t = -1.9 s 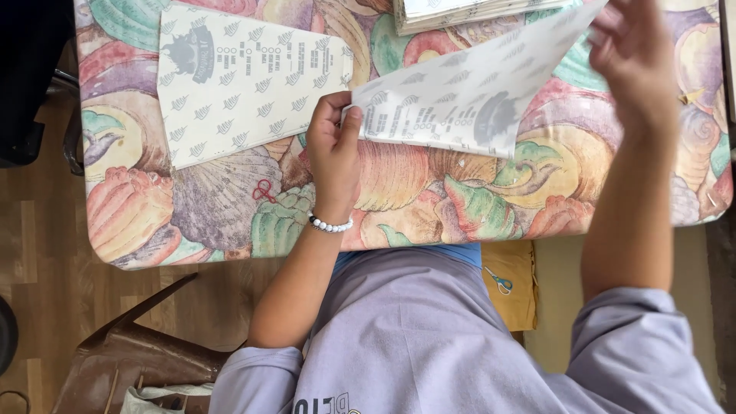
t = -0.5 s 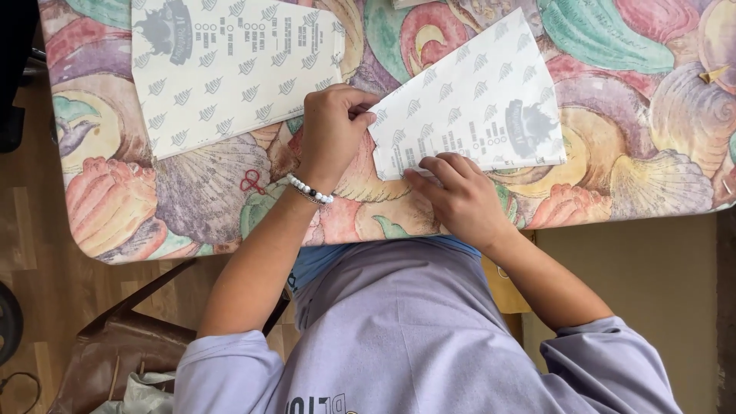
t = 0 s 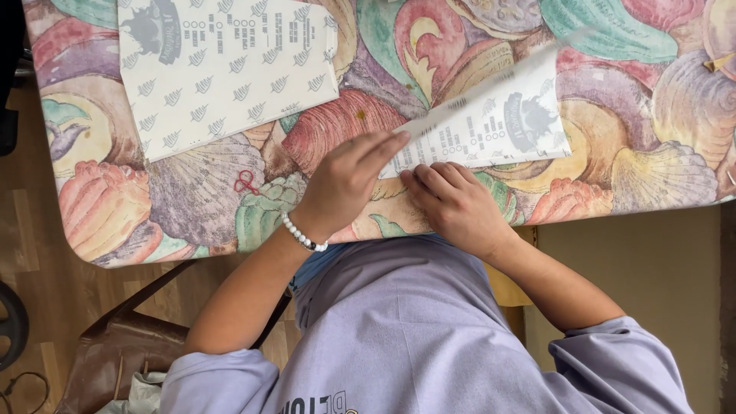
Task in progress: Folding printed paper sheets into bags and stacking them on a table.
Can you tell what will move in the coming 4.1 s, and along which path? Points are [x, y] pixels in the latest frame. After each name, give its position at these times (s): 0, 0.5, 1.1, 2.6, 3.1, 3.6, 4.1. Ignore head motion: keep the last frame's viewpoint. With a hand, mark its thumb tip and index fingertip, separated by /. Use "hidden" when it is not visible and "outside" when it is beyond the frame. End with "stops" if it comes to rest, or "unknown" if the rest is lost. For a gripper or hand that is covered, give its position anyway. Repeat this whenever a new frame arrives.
left hand: [382, 153]/[409, 134] [381, 178]/[414, 155] [390, 181]/[400, 180] [388, 178]/[392, 174] [382, 184]/[417, 166] [384, 183]/[419, 170] [380, 184]/[417, 161]
right hand: [415, 191]/[408, 179] [423, 197]/[411, 183] [430, 171]/[427, 165] [465, 169]/[458, 168] [503, 166]/[498, 165] [508, 169]/[508, 169] [511, 171]/[505, 170]

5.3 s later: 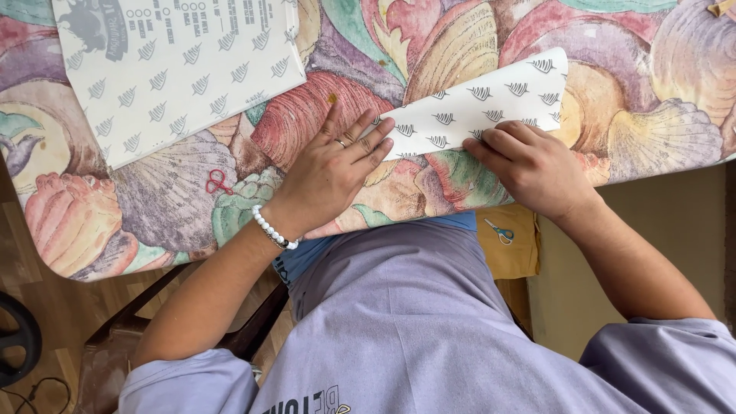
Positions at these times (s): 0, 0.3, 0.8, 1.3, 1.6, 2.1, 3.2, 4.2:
white leaf-print paper sheet, folded lengthwise: [474, 108] [474, 108] [476, 107] [469, 109] [475, 107] [460, 110] [458, 107] [466, 110]
left hand: [372, 168]/[394, 145] [367, 170]/[399, 146] [362, 171]/[395, 152] [377, 175]/[395, 151] [392, 173]/[397, 147] [389, 156]/[398, 148] [380, 163]/[403, 154] [379, 151]/[405, 103]
right hand: [487, 149]/[475, 147] [486, 148]/[478, 146] [472, 150]/[456, 131] [461, 112]/[458, 86] [562, 57]/[561, 32] [509, 139]/[500, 136] [455, 108]/[448, 86] [520, 125]/[520, 126]

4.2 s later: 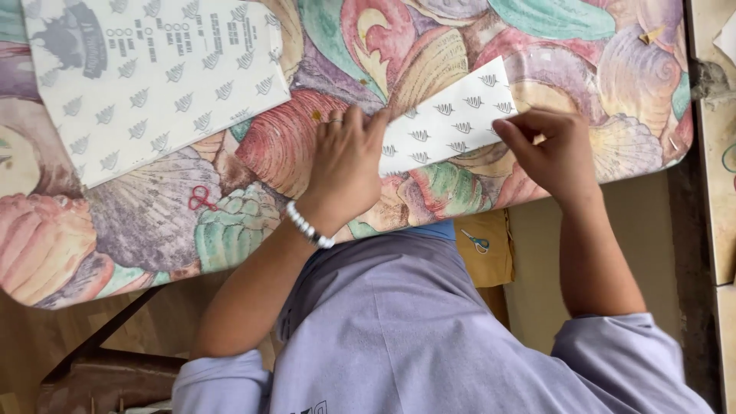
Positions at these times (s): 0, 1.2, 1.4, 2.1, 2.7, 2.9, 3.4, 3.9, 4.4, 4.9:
white leaf-print paper sheet, folded lengthwise: [443, 123] [558, 14] stops
thin bunch of white printed paper sheets: [155, 78] [143, 75] [151, 75] [170, 69] [175, 57] [174, 59] [176, 62] [163, 39] [305, 152] [360, 121]
left hand: [363, 163]/[386, 117] [68, 148]/[35, 128] [61, 158]/[41, 143] [185, 137]/[188, 127] [182, 126]/[191, 127] [184, 112]/[179, 116] [188, 104]/[192, 127] [175, 156]/[92, 107] [261, 160]/[240, 144] [293, 145]/[287, 119]
right hand: [492, 136]/[492, 138] [231, 133]/[204, 102] [238, 124]/[231, 124] [239, 99]/[224, 100] [241, 95]/[227, 94] [238, 98]/[238, 98] [236, 80]/[226, 59] [262, 68]/[252, 67] [386, 208]/[377, 159] [514, 132]/[546, 25]

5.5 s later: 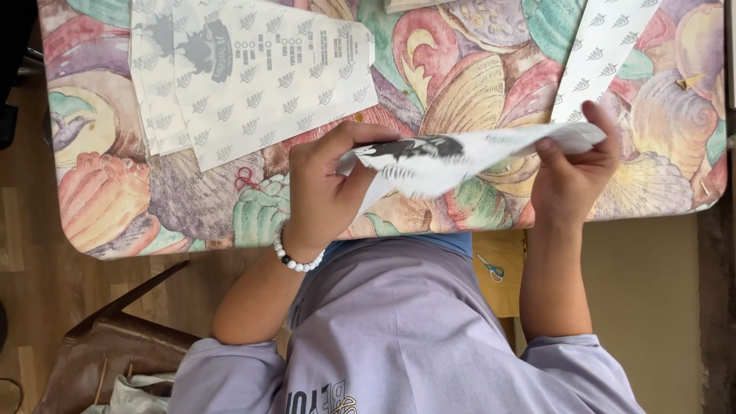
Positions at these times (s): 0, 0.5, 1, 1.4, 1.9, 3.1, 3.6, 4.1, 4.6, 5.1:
thin bunch of white printed paper sheets: [460, 159] [485, 127] [478, 120] [475, 116] [461, 122] [473, 122] [466, 121] [467, 122] [446, 137] [470, 108]
left hand: [380, 145]/[396, 134] [406, 134]/[403, 121] [410, 133]/[389, 121] [404, 133]/[387, 113] [409, 136]/[389, 103] [400, 122]/[393, 124] [408, 121]/[389, 119] [409, 113]/[387, 127] [378, 128]/[366, 114] [373, 131]/[375, 114]
right hand: [538, 140]/[586, 105] [552, 135]/[611, 98] [555, 136]/[625, 90] [541, 135]/[617, 95] [540, 132]/[601, 99] [536, 139]/[571, 116] [531, 133]/[560, 115] [536, 134]/[553, 121] [509, 134]/[526, 120] [534, 125]/[561, 106]

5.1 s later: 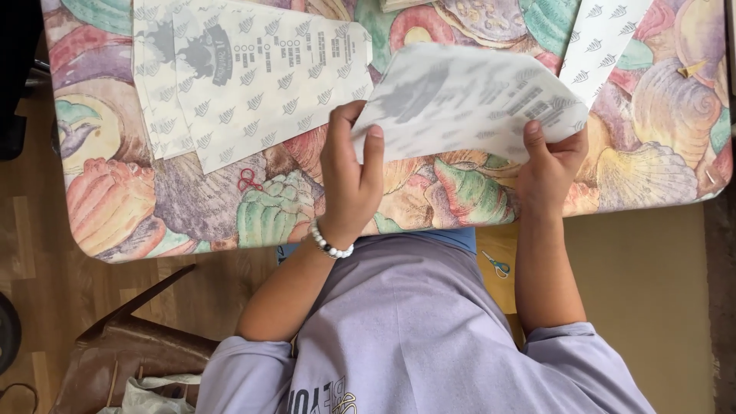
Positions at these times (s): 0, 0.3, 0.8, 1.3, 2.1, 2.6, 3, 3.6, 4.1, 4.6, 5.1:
thin bunch of white printed paper sheets: [466, 103] [467, 101] [471, 109] [466, 86] [468, 82] [468, 68] [472, 68] [458, 73] [456, 89] [470, 89] [465, 64]
left hand: [370, 129]/[371, 112] [370, 130]/[372, 117] [369, 122]/[374, 111] [369, 116]/[375, 108] [375, 106]/[376, 84] [371, 96]/[375, 86] [372, 99]/[379, 88] [368, 102]/[378, 86] [371, 97]/[379, 93] [362, 92]/[368, 86] [362, 92]/[364, 80]
right hand: [531, 119]/[558, 99] [536, 121]/[562, 105] [552, 121]/[572, 108] [532, 108]/[561, 87] [529, 99]/[562, 73] [526, 100]/[559, 65] [528, 94]/[559, 61] [504, 69]/[530, 15] [492, 51]/[501, 46] [540, 75]/[573, 33] [533, 81]/[577, 44]

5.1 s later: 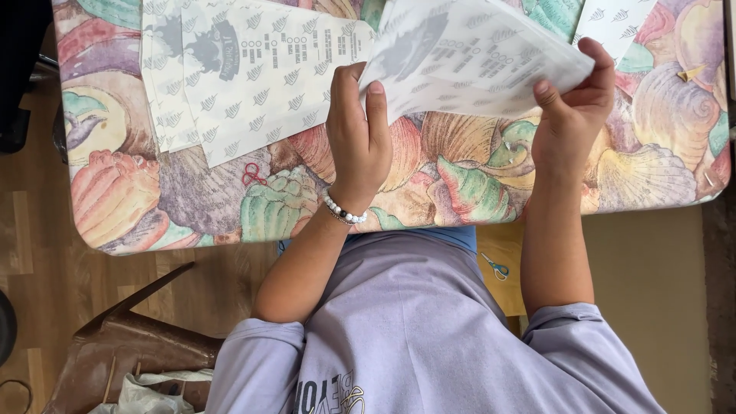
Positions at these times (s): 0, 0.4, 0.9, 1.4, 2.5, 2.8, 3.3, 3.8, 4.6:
thin bunch of white printed paper sheets: [471, 62] [469, 80] [461, 114] [456, 106] [452, 120] [450, 125] [457, 127] [457, 140] [460, 151]
left hand: [371, 87]/[373, 76] [365, 86]/[371, 74] [374, 110]/[369, 98] [375, 86]/[380, 82] [381, 112]/[382, 127] [381, 113]/[383, 109] [396, 93]/[389, 83] [372, 75]/[379, 91] [399, 89]/[401, 94]
right hand: [538, 81]/[581, 46] [536, 79]/[574, 41] [543, 106]/[573, 64] [527, 117]/[558, 77] [475, 66]/[485, 28] [443, 72]/[440, 72] [445, 74]/[441, 75] [438, 86]/[431, 80] [448, 102]/[449, 104]

